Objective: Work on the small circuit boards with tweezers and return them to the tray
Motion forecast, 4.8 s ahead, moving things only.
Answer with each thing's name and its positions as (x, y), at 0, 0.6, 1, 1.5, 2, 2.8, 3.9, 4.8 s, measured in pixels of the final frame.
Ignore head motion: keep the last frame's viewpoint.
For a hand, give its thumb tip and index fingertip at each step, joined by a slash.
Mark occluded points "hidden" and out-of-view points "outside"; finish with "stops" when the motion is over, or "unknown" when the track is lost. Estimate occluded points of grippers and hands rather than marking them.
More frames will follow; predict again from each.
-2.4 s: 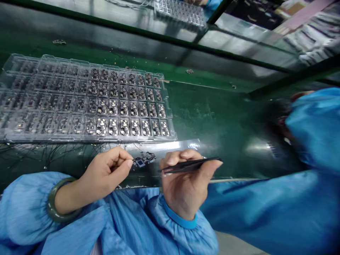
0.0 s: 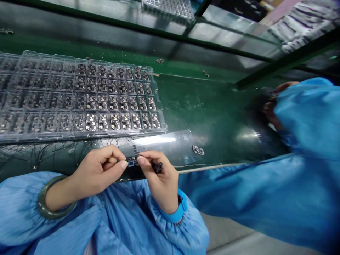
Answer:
black tweezers: (156, 166) (154, 181) (156, 188) (150, 181) (102, 110) (122, 110) (161, 131) (126, 155)
small circuit board with wire: (133, 162) (131, 163) (134, 165) (131, 170) (107, 139) (77, 100) stops
left hand: (124, 161)/(121, 166) (122, 158)/(124, 157) (123, 162)/(129, 157) (123, 165)/(124, 170) (67, 145)/(58, 128) (9, 135)/(16, 127) unknown
right hand: (139, 158)/(137, 156) (138, 164)/(137, 162) (141, 168)/(138, 166) (137, 170)/(134, 168) (99, 94)/(82, 71) (118, 110)/(117, 100) (158, 129)/(157, 122) (104, 154)/(100, 155)

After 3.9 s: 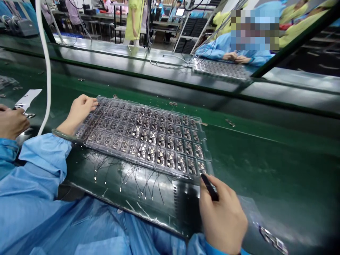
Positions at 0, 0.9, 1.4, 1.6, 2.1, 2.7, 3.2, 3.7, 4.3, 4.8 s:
black tweezers: (210, 188) (173, 196) (172, 197) (173, 194) (174, 195) (175, 203) (173, 209) (177, 215) (178, 219) (221, 229)
small circuit board with wire: hidden (151, 201) (156, 194) (156, 193) (157, 194) (152, 189) (153, 189) (154, 190) (154, 192) (162, 229)
right hand: (206, 183)/(204, 175) (154, 185)/(147, 185) (159, 188)/(145, 184) (161, 182)/(153, 187) (162, 182)/(155, 191) (155, 187)/(152, 188) (155, 190)/(151, 191) (156, 193)/(153, 189) (159, 196)/(154, 192) (211, 213)/(205, 212)

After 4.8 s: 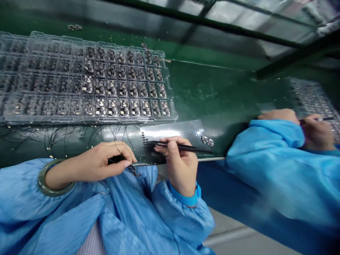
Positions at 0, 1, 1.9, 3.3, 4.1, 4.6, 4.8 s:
black tweezers: (180, 147) (174, 141) (182, 146) (178, 150) (179, 153) (163, 153) (162, 159)
small circuit board with wire: (133, 169) (146, 165) (147, 162) (145, 154) (145, 153) (141, 147) (142, 150)
left hand: (128, 163)/(132, 166) (143, 159)/(143, 164) (142, 156)/(144, 159) (141, 144)/(139, 149) (141, 145)/(139, 149) (139, 139)/(139, 143) (139, 144)/(137, 145)
right hand: (173, 139)/(168, 140) (158, 135)/(162, 137) (177, 138)/(178, 142) (160, 142)/(165, 144) (161, 144)/(165, 146) (147, 146)/(146, 147) (144, 148)/(144, 150)

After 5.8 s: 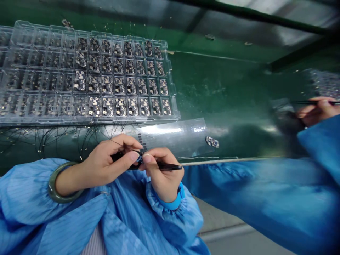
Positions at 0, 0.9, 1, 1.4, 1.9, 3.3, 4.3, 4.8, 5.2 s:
black tweezers: (164, 166) (165, 157) (165, 157) (160, 162) (144, 145) (147, 130) (194, 105) (252, 117) (235, 108)
small circuit board with wire: (140, 158) (136, 152) (136, 152) (135, 156) (117, 137) (107, 107) stops
clear plastic compartment tray: (86, 76) (86, 76) (86, 76) (86, 76) (86, 76) (86, 76) (87, 84) (129, 78) (122, 77)
left hand: (136, 153)/(142, 149) (132, 141)/(135, 144) (132, 143)/(135, 145) (131, 145)/(128, 151) (94, 131)/(101, 124) (84, 127)/(88, 117) (15, 100)/(10, 93) (49, 106)/(52, 97) (55, 108)/(58, 101)
right hand: (143, 154)/(143, 157) (144, 147)/(139, 150) (143, 147)/(139, 149) (138, 156)/(134, 152) (123, 134)/(119, 131) (142, 120)/(141, 111) (176, 99)/(177, 100) (216, 107)/(216, 109) (207, 101)/(206, 103)

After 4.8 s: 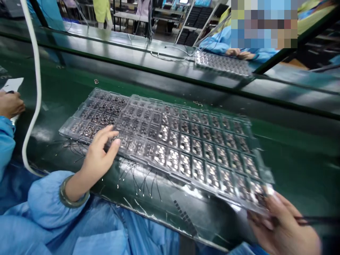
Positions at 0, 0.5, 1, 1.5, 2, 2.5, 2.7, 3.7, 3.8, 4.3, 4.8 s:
black tweezers: (308, 221) (283, 200) (258, 192) (210, 224) (191, 224) (190, 221) (197, 230) (187, 220) (187, 220) (230, 228) (191, 206)
small circuit board with wire: hidden hidden hidden hidden hidden (128, 114) (150, 168) (159, 195) (159, 195) (155, 213) (151, 219)
clear plastic compartment tray: (178, 142) (172, 138) (160, 136) (165, 136) stops
clear film sheet with black stickers: (210, 209) (210, 209) (210, 209) (197, 209) (185, 202) (192, 201) stops
left hand: (118, 141)/(119, 134) (119, 142)/(120, 137) (104, 127)/(105, 121) (109, 107)/(108, 107) (111, 97)/(103, 99) (124, 105)/(122, 108) (145, 148)/(141, 155) (155, 187)/(153, 189) (154, 186)/(153, 190) (150, 201)/(149, 206) (148, 210)/(147, 215)
right hand: (258, 190)/(258, 193) (247, 180)/(245, 182) (238, 181)/(237, 183) (198, 221)/(200, 202) (189, 218)/(192, 204) (187, 212)/(193, 204) (180, 210)/(179, 196) (163, 198)/(161, 201) (162, 198)/(160, 202) (231, 217)/(201, 208) (172, 192)/(173, 193)

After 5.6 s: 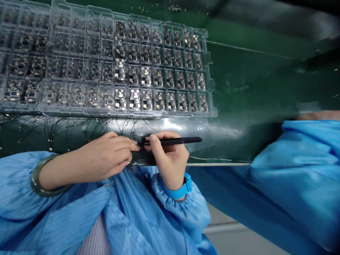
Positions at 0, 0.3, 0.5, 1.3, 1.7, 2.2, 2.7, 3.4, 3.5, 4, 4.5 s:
black tweezers: (172, 142) (171, 141) (179, 143) (179, 153) (180, 156) (192, 168) (165, 164) (158, 198) (154, 204) (163, 187) (241, 167)
small circuit board with wire: (133, 166) (132, 167) (133, 168) (135, 156) (135, 154) (137, 155) (137, 149) (139, 153) (139, 155) (136, 157) (176, 125)
left hand: (128, 160)/(129, 165) (128, 160)/(128, 165) (128, 161)/(127, 164) (130, 148)/(132, 151) (130, 148)/(131, 151) (129, 147)/(131, 149) (129, 148)/(128, 148) (127, 153)/(136, 150) (127, 154)/(135, 152) (125, 156)/(131, 159) (121, 155)/(114, 112)
right hand: (151, 135)/(154, 137) (149, 136)/(152, 136) (161, 134)/(163, 135) (158, 143)/(162, 142) (155, 144)/(161, 143) (185, 156)/(172, 159) (143, 151)/(142, 149) (143, 163)/(139, 159) (142, 165)/(138, 162) (142, 163)/(140, 157) (189, 131)/(191, 125)

